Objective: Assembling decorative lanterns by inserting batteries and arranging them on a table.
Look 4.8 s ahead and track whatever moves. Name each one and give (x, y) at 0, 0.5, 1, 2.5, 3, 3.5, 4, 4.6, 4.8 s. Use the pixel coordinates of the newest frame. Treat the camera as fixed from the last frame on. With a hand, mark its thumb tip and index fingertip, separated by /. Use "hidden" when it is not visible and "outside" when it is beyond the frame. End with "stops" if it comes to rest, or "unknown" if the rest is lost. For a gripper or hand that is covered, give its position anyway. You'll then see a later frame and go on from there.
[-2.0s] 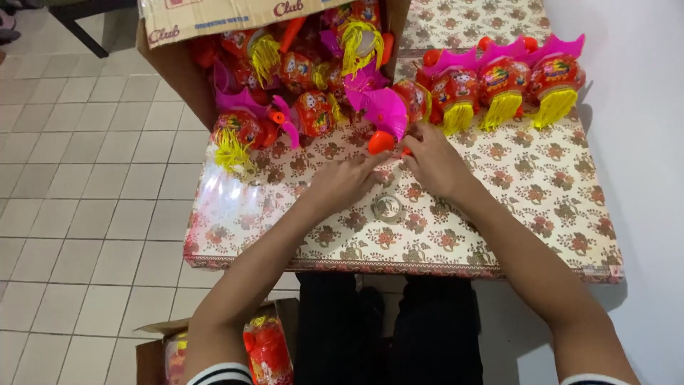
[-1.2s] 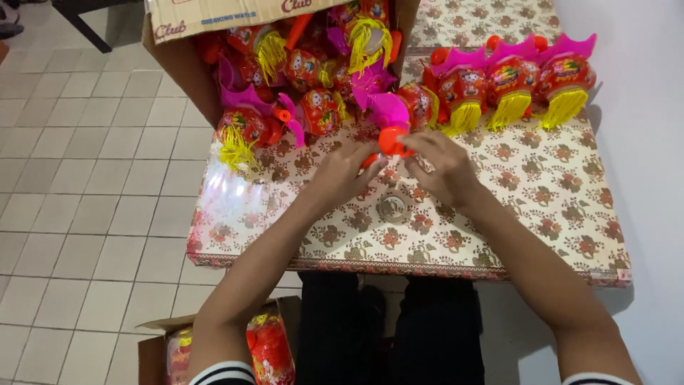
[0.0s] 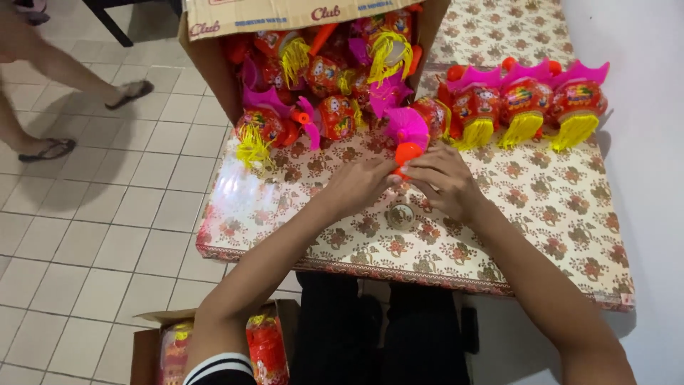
red lantern with pink canopy, yellow tassel and orange handle: (415, 127) (414, 129) (413, 131) (411, 131) (412, 133) (411, 135) (406, 143) (401, 158) (422, 146)
left hand: (399, 180)/(394, 172) (392, 185)/(393, 182) (394, 175)/(397, 164) (389, 171)/(391, 187) (394, 181)/(399, 163) (401, 182)/(407, 162) (361, 143)/(375, 141) (357, 131)/(366, 115) (345, 126)/(356, 110)
right hand: (407, 181)/(402, 172) (400, 188)/(399, 175) (406, 179)/(406, 167) (405, 177)/(404, 166) (415, 167)/(418, 164) (413, 172)/(416, 161) (430, 159)/(426, 122) (400, 188)/(415, 137) (426, 163)/(427, 145)

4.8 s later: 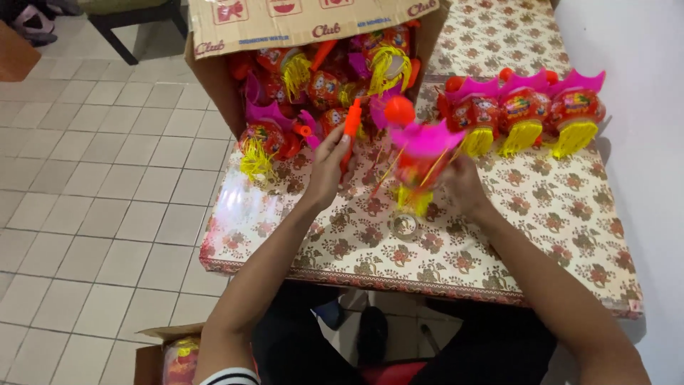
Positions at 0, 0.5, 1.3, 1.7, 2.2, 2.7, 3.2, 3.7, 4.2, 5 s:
red lantern with pink canopy, yellow tassel and orange handle: (420, 156) (432, 150) (418, 146) (414, 132) stops
left hand: (343, 138)/(354, 122) (352, 140)/(369, 135) (387, 209)/(392, 201) (393, 192)/(393, 181) (391, 198)/(391, 188) (392, 196)/(394, 178) (394, 201)/(387, 183) (392, 204)/(388, 188) (395, 206)/(387, 186) (389, 186)/(392, 182)
right hand: (424, 173)/(425, 154) (463, 142)/(448, 138) (421, 168)/(440, 134) (438, 153)/(431, 147) (400, 197)/(406, 183) (398, 194)/(405, 178) (402, 195)/(408, 183) (404, 193)/(412, 187) (406, 187)/(415, 188) (401, 189)/(408, 180)

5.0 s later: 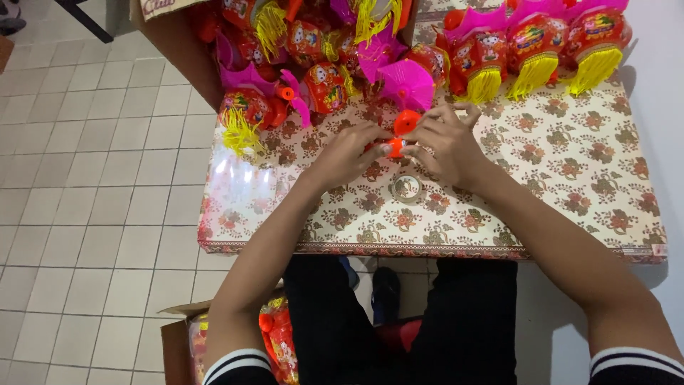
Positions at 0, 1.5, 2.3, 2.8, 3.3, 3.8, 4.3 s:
blue and white battery: hidden (414, 121) (412, 184) stops
small orange battery cover: (394, 149) (392, 150) (392, 150) (389, 149) (401, 132) hidden hidden
left hand: (388, 146)/(391, 141) (372, 118)/(369, 116) (383, 136)/(382, 129) (388, 160)/(389, 144) (398, 142)/(402, 123) (395, 159)/(399, 139) (400, 155)/(399, 137)
right hand: (401, 148)/(408, 137) (416, 137)/(420, 120) (420, 145)/(410, 143) (401, 158)/(402, 146) (410, 142)/(407, 127) (405, 150)/(399, 137) (407, 147)/(409, 137)

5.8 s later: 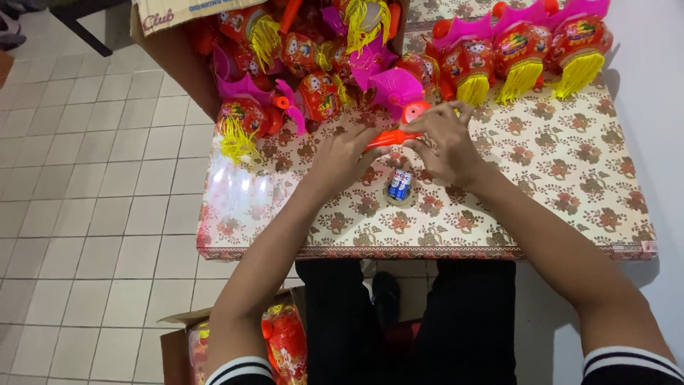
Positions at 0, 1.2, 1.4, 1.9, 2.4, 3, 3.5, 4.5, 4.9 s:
right hand: (401, 142)/(403, 131) (401, 148)/(407, 132) (404, 144)/(409, 130) (406, 137)/(412, 126) (407, 136)/(412, 124) (404, 139)/(408, 125) (401, 142)/(405, 127) (400, 137)/(405, 127) (413, 135)/(413, 127)

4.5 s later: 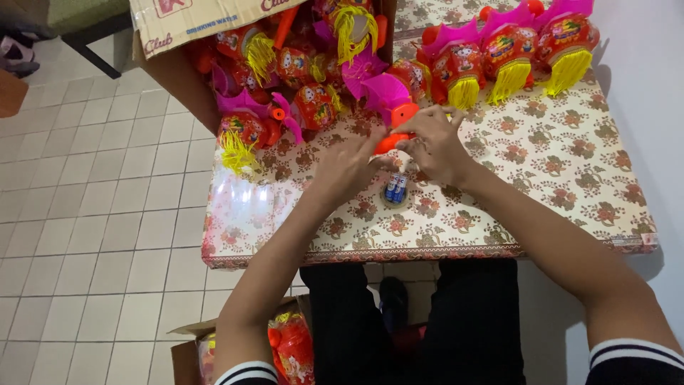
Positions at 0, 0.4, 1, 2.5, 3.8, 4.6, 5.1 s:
red lantern with pink canopy, yellow tassel and orange handle: (397, 92) (400, 95) (389, 128) (392, 119) (332, 92) (360, 102) (333, 87)
left hand: (391, 158)/(384, 133) (382, 153)/(380, 137) (330, 122)/(353, 130) (388, 151)/(357, 108) (307, 107)/(306, 98) (346, 122)/(337, 103) (319, 101)/(312, 94)
right hand: (391, 142)/(396, 132) (403, 140)/(403, 132) (389, 166)/(390, 110) (392, 150)/(413, 109) (402, 140)/(400, 137) (408, 122)/(405, 98) (411, 124)/(400, 111)

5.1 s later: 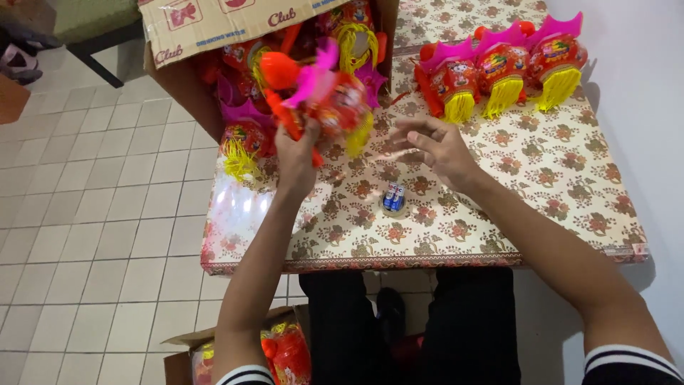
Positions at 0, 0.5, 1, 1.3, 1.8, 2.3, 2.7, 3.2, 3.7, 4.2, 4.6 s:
red lantern with pink canopy, yellow tassel and orange handle: (332, 99) (381, 134) (404, 107) (465, 86) (572, 117) (574, 119) (586, 116) stops
red lantern with pink canopy, yellow tassel and orange handle: (309, 120) (309, 120) (309, 120) (309, 120) (309, 120) (309, 120) (309, 120) (308, 115) (359, 121) (404, 93) (409, 93)
left hand: (319, 112)/(313, 105) (334, 132)/(331, 124) (374, 122)/(374, 116) (434, 90)/(426, 75) (558, 121)/(521, 94) (544, 139)/(525, 142) (394, 116)/(387, 108) (336, 142)/(310, 93) (377, 158)/(345, 91) (365, 154)/(335, 86) (358, 148)/(356, 129)
right hand: (406, 135)/(397, 123) (400, 157)/(401, 112) (419, 131)/(440, 96) (484, 98)/(515, 69) (592, 116)/(624, 112) (573, 136)/(634, 100) (487, 144)/(496, 123) (365, 142)/(372, 124) (360, 155)/(378, 102) (396, 133)/(400, 111) (406, 120)/(399, 107)

